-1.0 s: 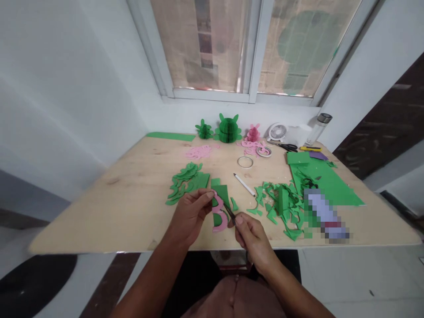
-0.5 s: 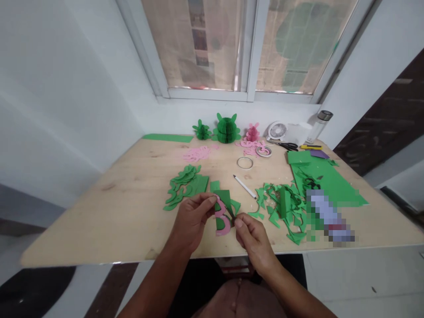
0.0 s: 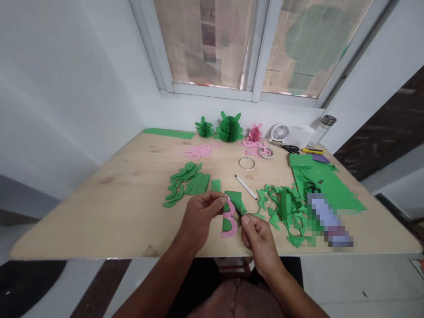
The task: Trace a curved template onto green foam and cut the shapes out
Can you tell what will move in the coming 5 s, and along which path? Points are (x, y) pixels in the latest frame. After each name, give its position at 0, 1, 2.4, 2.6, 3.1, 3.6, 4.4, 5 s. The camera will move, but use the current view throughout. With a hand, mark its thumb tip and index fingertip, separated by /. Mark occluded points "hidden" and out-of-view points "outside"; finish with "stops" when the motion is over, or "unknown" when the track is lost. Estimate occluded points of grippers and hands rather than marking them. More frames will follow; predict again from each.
pink curved template with green foam piece: (230, 216) (228, 212) (228, 209) (228, 210) (233, 211) (235, 215) (236, 225) (240, 235)
small snip scissors: (240, 216) (240, 210) (241, 206) (243, 206) (245, 208) (247, 211) (248, 220) (250, 226)
left hand: (230, 200)/(228, 203) (231, 194)/(231, 200) (233, 191)/(232, 195) (234, 192)/(233, 196) (236, 192)/(234, 197) (239, 195)/(237, 201) (239, 205)/(236, 210) (242, 214)/(240, 218)
right hand: (243, 217)/(247, 237) (243, 213)/(247, 231) (245, 208)/(240, 222) (246, 209)/(241, 223) (246, 210)/(242, 224) (249, 214)/(252, 233) (252, 221)/(256, 241) (255, 227)/(259, 252)

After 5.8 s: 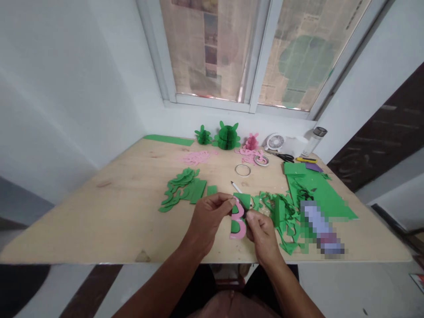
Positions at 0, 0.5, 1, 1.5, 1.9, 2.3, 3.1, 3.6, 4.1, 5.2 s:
pink curved template with green foam piece: (238, 217) (238, 213) (246, 207) (257, 204) (260, 208) (258, 213) (241, 211) (241, 206) (240, 204) (235, 207)
small snip scissors: (246, 214) (247, 208) (252, 203) (261, 200) (265, 203) (263, 206) (249, 203) (248, 198) stops
left hand: (239, 201)/(239, 205) (240, 195)/(241, 201) (247, 191)/(247, 197) (258, 190)/(258, 195) (261, 193)/(262, 198) (259, 196)/(261, 201) (244, 193)/(243, 200) (243, 188)/(243, 195) (244, 187)/(243, 193) (243, 191)/(243, 196)
right hand: (247, 213)/(252, 233) (247, 207)/(249, 225) (252, 202)/(252, 218) (262, 198)/(255, 209) (265, 202)/(258, 214) (263, 206)/(261, 222) (250, 203)/(248, 220) (249, 199)/(249, 217) (249, 198)/(247, 214) (250, 201)/(242, 215)

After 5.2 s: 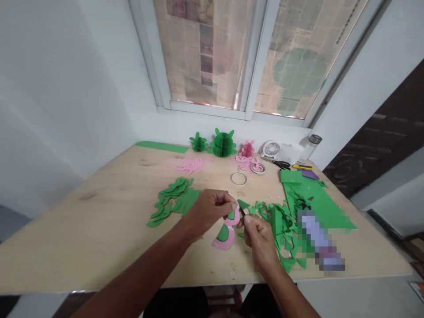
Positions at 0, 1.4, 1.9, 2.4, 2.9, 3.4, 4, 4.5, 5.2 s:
pink curved template with green foam piece: (229, 225) (227, 234) (236, 244) (238, 257) (236, 257) (235, 260) (231, 260) (227, 264) (226, 249)
small snip scissors: (242, 214) (246, 215) (253, 224) (255, 234) (254, 234) (252, 237) (247, 237) (239, 238) (241, 234)
left hand: (238, 207)/(238, 212) (240, 214)/(239, 220) (245, 226)/(246, 231) (245, 236)/(246, 243) (242, 237)/(245, 243) (241, 238)/(240, 243) (235, 253)/(233, 252) (229, 244)/(227, 247) (223, 230)/(221, 233)
right hand: (245, 217)/(237, 232) (250, 220)/(241, 232) (244, 232)/(246, 240) (243, 241)/(243, 248) (242, 242)/(243, 250) (240, 244)/(243, 254) (235, 245)/(238, 254) (227, 248)/(233, 258) (231, 243)/(233, 252)

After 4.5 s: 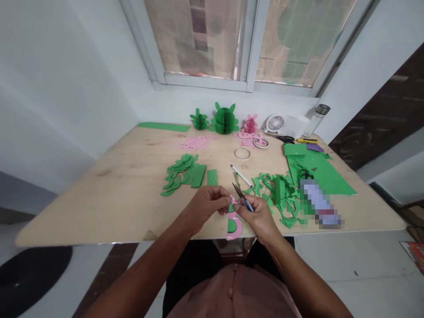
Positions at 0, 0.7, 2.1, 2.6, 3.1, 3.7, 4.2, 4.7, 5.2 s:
pink curved template with green foam piece: (233, 217) (232, 206) (232, 202) (230, 200) (229, 200) (224, 195) (227, 196) (226, 192) (229, 191)
small snip scissors: (243, 198) (246, 195) (247, 192) (244, 190) (242, 189) (244, 190) stops
left hand: (235, 201)/(232, 204) (228, 190)/(227, 193) (228, 188)/(227, 192) (227, 184)/(226, 191) (224, 185)/(222, 190) (217, 181)/(216, 185) (218, 182)/(217, 185) (218, 182)/(216, 184) (219, 180)/(219, 182)
right hand: (233, 206)/(239, 214) (236, 201)/(238, 209) (236, 199)/(241, 207) (233, 197)/(238, 205) (232, 197)/(236, 204) (232, 198)/(237, 205) (236, 197)/(239, 206) (235, 195)/(238, 204) (236, 195)/(245, 205)

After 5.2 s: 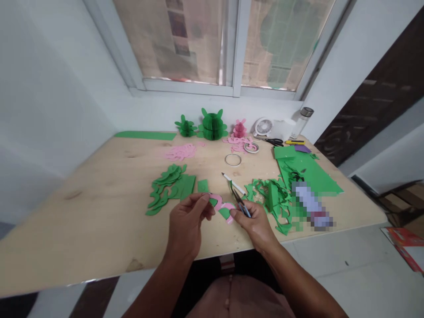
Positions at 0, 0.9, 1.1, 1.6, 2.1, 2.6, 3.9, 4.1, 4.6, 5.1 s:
pink curved template with green foam piece: (222, 208) (219, 204) (219, 203) (217, 203) (214, 208) (211, 213) (223, 204) (223, 203) (222, 200) (219, 199)
small snip scissors: (240, 202) (239, 200) (238, 199) (238, 198) (236, 201) (236, 203) (245, 200) (245, 199) (244, 195) (240, 193)
left hand: (211, 197)/(210, 199) (219, 206)/(218, 212) (219, 205)/(218, 213) (216, 204)/(217, 211) (212, 209)/(211, 217) (197, 202)/(199, 204) (213, 192)/(216, 196) (213, 192)/(216, 194) (212, 189)/(214, 192) (210, 189)/(210, 193)
right hand: (230, 210)/(239, 220) (228, 209)/(237, 218) (228, 208)/(236, 218) (227, 206)/(233, 215) (225, 210)/(231, 219) (224, 214)/(232, 223) (234, 205)/(241, 215) (234, 206)/(242, 215) (233, 202)/(240, 210) (230, 200)/(237, 209)

